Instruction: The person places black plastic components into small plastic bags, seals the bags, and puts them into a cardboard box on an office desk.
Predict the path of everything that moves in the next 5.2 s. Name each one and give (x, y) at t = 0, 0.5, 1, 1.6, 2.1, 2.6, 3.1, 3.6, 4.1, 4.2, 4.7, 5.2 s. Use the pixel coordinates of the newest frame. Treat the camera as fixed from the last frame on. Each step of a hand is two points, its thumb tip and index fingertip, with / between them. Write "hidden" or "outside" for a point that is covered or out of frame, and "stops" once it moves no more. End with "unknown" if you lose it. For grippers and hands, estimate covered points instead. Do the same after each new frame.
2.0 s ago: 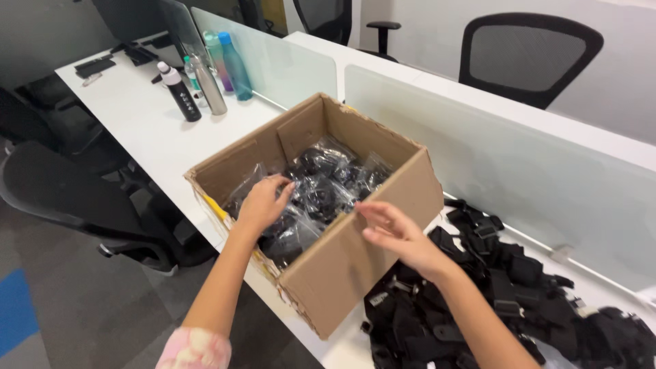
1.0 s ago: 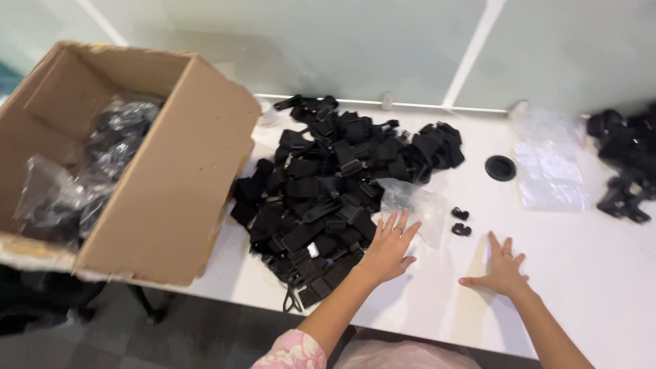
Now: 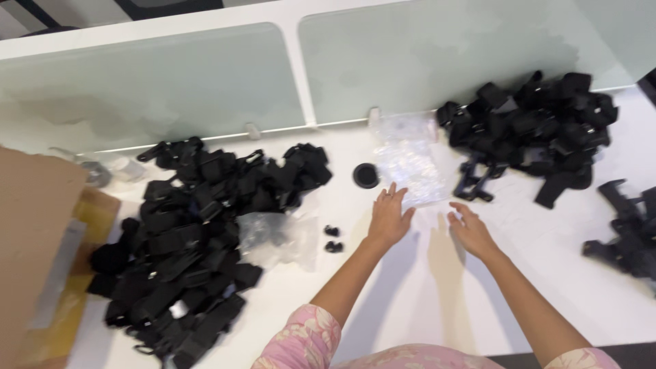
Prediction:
small clear zip bag: hidden (406, 168) (452, 178) (454, 194) (476, 204) (484, 200) (487, 199) (476, 186) (426, 172) (413, 172) (387, 170) (402, 190)
black strap mount: hidden (481, 118) (481, 118) (481, 118) (481, 118) (481, 118) (481, 118) (481, 118) (481, 118) (481, 118) (476, 123) (511, 118)
left hand: (413, 210)/(405, 187) (404, 197)/(406, 185) (426, 163)/(434, 163) (420, 182)/(423, 182) (492, 189)/(481, 187) (488, 184)/(483, 184) (487, 199)/(479, 198) (445, 192)/(454, 194) (416, 181)/(415, 166) (405, 179)/(406, 164) (388, 185)/(386, 163) (402, 201)/(396, 177)
right hand: (449, 217)/(451, 205) (445, 223)/(450, 213) (487, 186)/(468, 184) (498, 194)/(486, 193) (482, 208)/(480, 204) (492, 196)/(486, 197) (496, 194)/(500, 184) (500, 197)/(508, 200) (483, 162)/(478, 154) (481, 153)/(479, 133) (469, 138)/(457, 115) (497, 139)/(507, 124)

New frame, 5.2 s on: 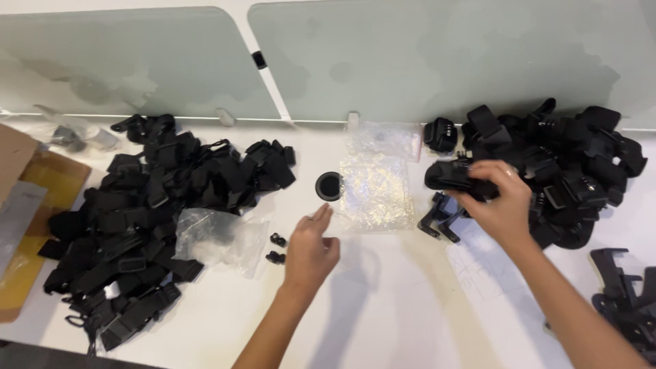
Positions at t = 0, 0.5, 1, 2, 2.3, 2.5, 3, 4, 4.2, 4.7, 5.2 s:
small clear zip bag: (330, 228) (345, 279) (315, 305) (310, 340) (305, 338) (308, 341) (303, 318) (255, 304) (254, 305) (246, 306) (263, 308)
black strap mount: (458, 177) (349, 261) (325, 279) (273, 296) (265, 298) (260, 301) (252, 321) (190, 325) (193, 326) (175, 328) (202, 331)
small black thumb screw: (276, 257) (276, 257) (276, 257) (276, 257) (276, 257) (276, 257) (276, 257) (274, 250) (278, 251) (243, 296) hidden
left hand: (327, 240)/(328, 211) (338, 269)/(343, 233) (310, 279)/(316, 247) (301, 295)/(309, 292) (298, 295)/(307, 285) (303, 303)/(308, 285) (289, 287)/(302, 262) (233, 308)/(247, 280) (234, 314)/(248, 294) (238, 304)/(249, 288) (235, 304)/(245, 300)
right hand: (456, 191)/(470, 176) (373, 255)/(389, 248) (388, 259)/(382, 256) (334, 291)/(339, 289) (321, 301)/(329, 297) (314, 303)/(331, 299) (310, 320)/(331, 306) (276, 261)/(265, 251) (280, 272)/(268, 261) (237, 320)/(239, 302) (297, 305)/(290, 300)

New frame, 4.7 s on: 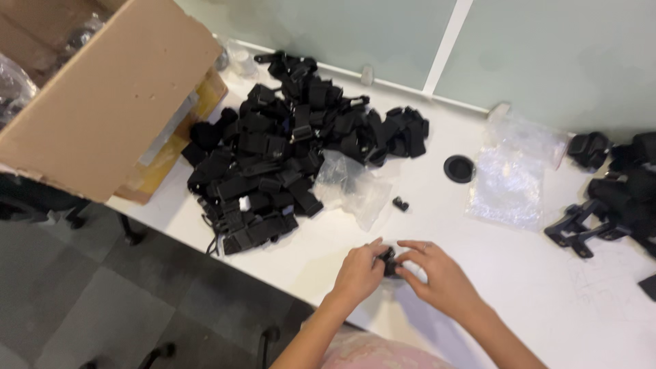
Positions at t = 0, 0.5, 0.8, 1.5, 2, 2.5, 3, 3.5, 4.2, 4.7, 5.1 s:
left hand: (376, 263)/(383, 251) (372, 262)/(378, 260) (371, 248)/(377, 248) (380, 258)/(369, 253) (374, 250)/(369, 239) (373, 244)/(368, 241) (374, 242)/(371, 239) (376, 241)/(375, 238) (387, 254)/(380, 244) (387, 254)/(380, 250) (390, 255)/(384, 253)
right hand: (394, 277)/(395, 261) (434, 281)/(424, 275) (410, 299)/(409, 284) (431, 268)/(426, 260) (437, 261)/(438, 252) (429, 259)/(428, 250) (424, 255)/(425, 250) (417, 252)/(420, 251) (413, 254)/(415, 253) (411, 264)/(414, 261) (410, 265)/(413, 261)

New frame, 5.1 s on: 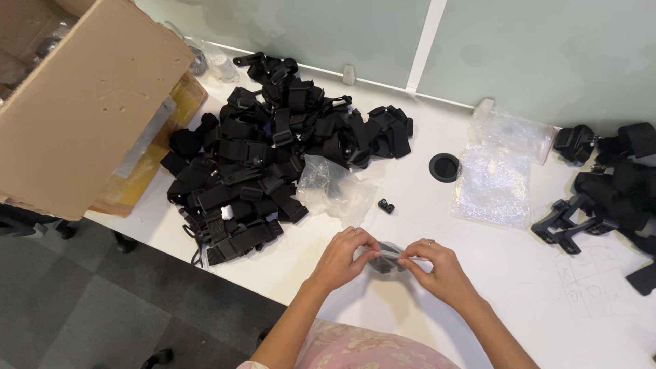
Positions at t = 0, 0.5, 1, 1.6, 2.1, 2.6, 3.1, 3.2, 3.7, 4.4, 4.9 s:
small clear zip bag: (386, 259) (373, 261) (331, 247) (313, 232) (290, 226) (188, 148) outside outside (10, 142) (17, 154) (29, 146)
black strap mount: (385, 262) (374, 264) (333, 252) (315, 236) (293, 230) (191, 154) outside outside (12, 148) (23, 158) (30, 156)
clear bag filled with black parts: hidden hidden hidden outside outside outside (30, 119) (44, 123) (51, 128) (44, 128) (35, 123)
left hand: (378, 254)/(373, 251) (368, 261)/(365, 249) (321, 240)/(319, 237) (294, 224)/(282, 220) (274, 223)/(252, 215) (64, 99)/(51, 99) (16, 127)/outside (25, 133)/(20, 124) (30, 134)/(36, 131) (36, 130)/(35, 129) (30, 119)/(24, 119)
right hand: (400, 263)/(403, 258) (382, 258)/(386, 256) (334, 245)/(337, 240) (321, 231)/(331, 227) (307, 219)/(334, 217) (190, 119)/(192, 140) outside outside outside/(8, 103) (5, 125)/outside (72, 103)/(81, 95)

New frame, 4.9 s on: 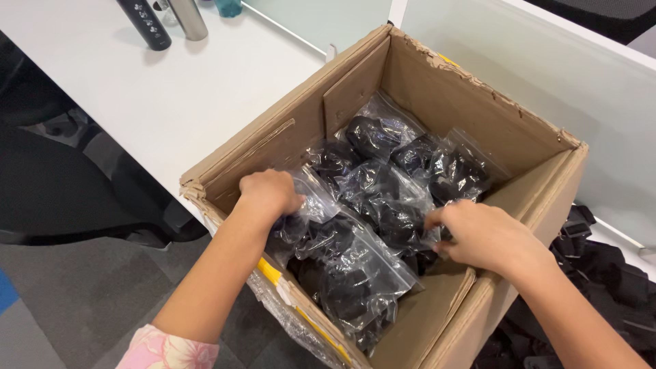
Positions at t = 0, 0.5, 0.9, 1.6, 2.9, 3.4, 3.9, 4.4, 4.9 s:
clear bag filled with black parts: (305, 207) (295, 219) (273, 214) (273, 214) hidden hidden hidden hidden hidden
left hand: (302, 202)/(283, 190) (296, 155)/(274, 161) (409, 187)/(383, 177) outside outside outside outside outside outside
right hand: (443, 251)/(435, 231) (414, 237)/(410, 213) (519, 284)/(527, 273) outside outside outside outside outside outside

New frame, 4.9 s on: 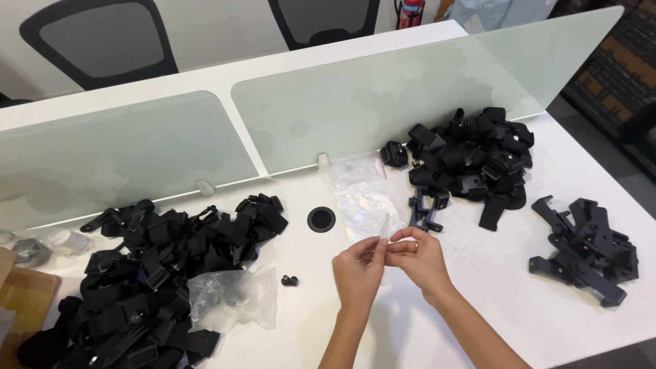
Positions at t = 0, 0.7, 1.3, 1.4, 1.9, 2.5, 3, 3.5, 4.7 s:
small clear zip bag: (383, 246) (439, 236) (476, 245) (479, 243) (447, 215) (364, 200) (354, 207) (383, 224) (398, 311)
black strap mount: (395, 155) (395, 155) (395, 155) (395, 155) (395, 155) (395, 154) (392, 158) (397, 179) (398, 304)
left hand: (383, 240)/(378, 239) (427, 237)/(422, 231) (460, 246)/(473, 239) (459, 244)/(468, 232) (429, 232)/(435, 203) (361, 212)/(355, 183) (350, 226)/(343, 198) (378, 241)/(372, 201) (392, 318)/(381, 282)
right hand: (384, 252)/(392, 242) (460, 243)/(465, 243) (493, 241)/(486, 233) (498, 240)/(491, 234) (472, 213)/(458, 198) (392, 171)/(395, 142) (393, 170)/(387, 152) (418, 187)/(403, 161) (398, 308)/(391, 298)

